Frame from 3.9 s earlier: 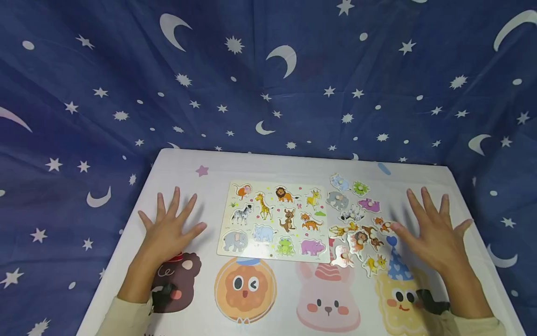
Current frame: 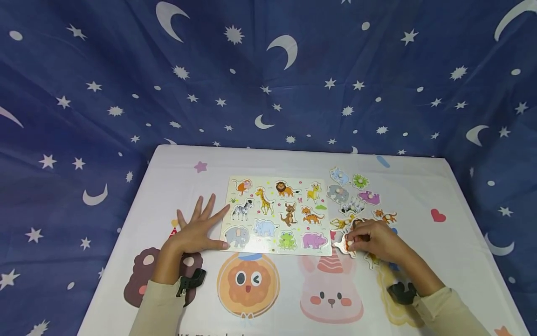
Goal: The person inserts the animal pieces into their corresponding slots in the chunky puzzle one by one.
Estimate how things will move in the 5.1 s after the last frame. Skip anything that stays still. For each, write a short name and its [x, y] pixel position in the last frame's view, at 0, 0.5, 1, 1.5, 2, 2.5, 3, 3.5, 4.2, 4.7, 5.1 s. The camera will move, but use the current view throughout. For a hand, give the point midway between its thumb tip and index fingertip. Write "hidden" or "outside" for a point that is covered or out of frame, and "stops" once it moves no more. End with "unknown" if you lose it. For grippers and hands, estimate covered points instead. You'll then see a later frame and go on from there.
orange and pink monkey puzzle piece: [345, 245] [346, 232] [327, 214] [287, 195] [262, 185] [244, 181] [242, 183] stops
right hand: [347, 244] [346, 232] [326, 212] [288, 196] [263, 185] [247, 181] [242, 183] stops

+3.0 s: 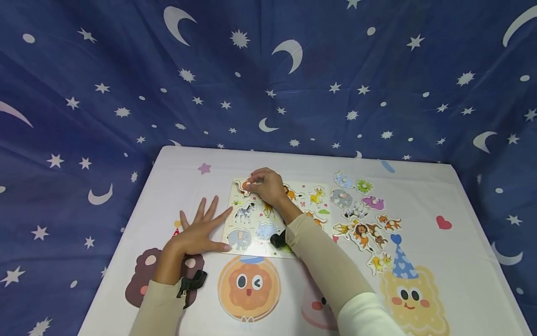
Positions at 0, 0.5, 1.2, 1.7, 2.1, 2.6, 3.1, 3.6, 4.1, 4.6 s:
right hand: [246, 185] [247, 188] [246, 189] [246, 190] [246, 189] [270, 180] [312, 196] [342, 217] [347, 224] [348, 228]

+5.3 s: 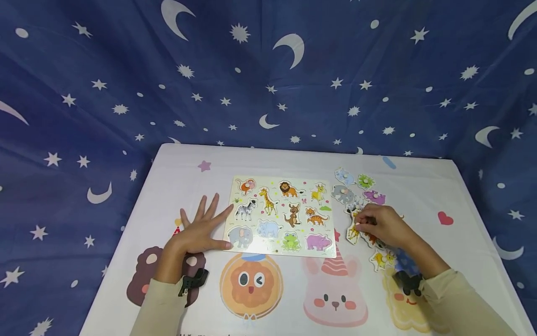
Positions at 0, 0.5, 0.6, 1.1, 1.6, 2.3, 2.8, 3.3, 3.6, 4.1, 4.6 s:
giraffe puzzle piece: [354, 227] [355, 226] [355, 225] [353, 221] [333, 212] [295, 203] [277, 202] [270, 202] stops
right hand: [354, 226] [356, 225] [356, 226] [353, 222] [332, 212] [294, 203] [277, 201] [268, 201] stops

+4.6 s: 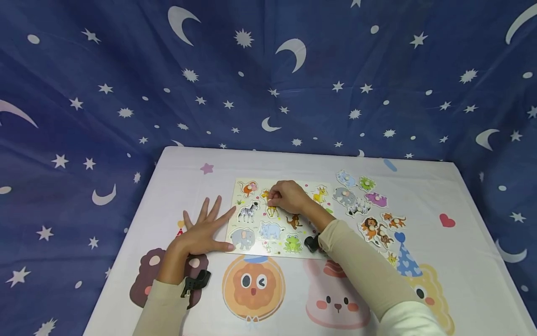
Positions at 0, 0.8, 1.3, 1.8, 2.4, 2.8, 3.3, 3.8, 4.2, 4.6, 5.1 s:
lion puzzle piece: [372, 229] [372, 229] [372, 229] [372, 229] [372, 229] [368, 230] [369, 230] [369, 231] [365, 228] [363, 224] [354, 219]
right hand: [267, 203] [278, 194] [315, 186] [350, 206] [365, 220] [365, 225] [369, 228] [368, 229] [366, 228] [363, 228] [354, 221]

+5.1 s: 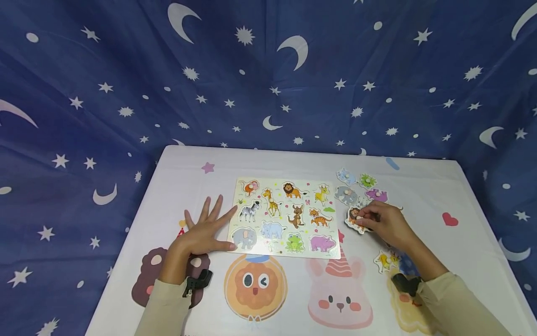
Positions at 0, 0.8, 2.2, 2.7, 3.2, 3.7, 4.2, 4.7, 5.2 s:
lion puzzle piece: [357, 219] [329, 212] [292, 194] stops
right hand: [356, 220] [328, 212] [289, 195] stops

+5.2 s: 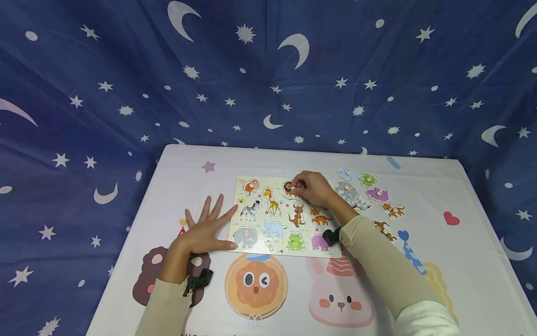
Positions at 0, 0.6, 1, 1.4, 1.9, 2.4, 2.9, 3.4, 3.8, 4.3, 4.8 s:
yellow animal puzzle piece: hidden hidden hidden hidden [387, 259] [387, 259] [387, 259] [387, 259] [387, 259] [385, 260] [377, 251]
right hand: [291, 191] [292, 190] [291, 190] [296, 187] [335, 176] [369, 188] [378, 197] [383, 204] [384, 226] [389, 261] [377, 253]

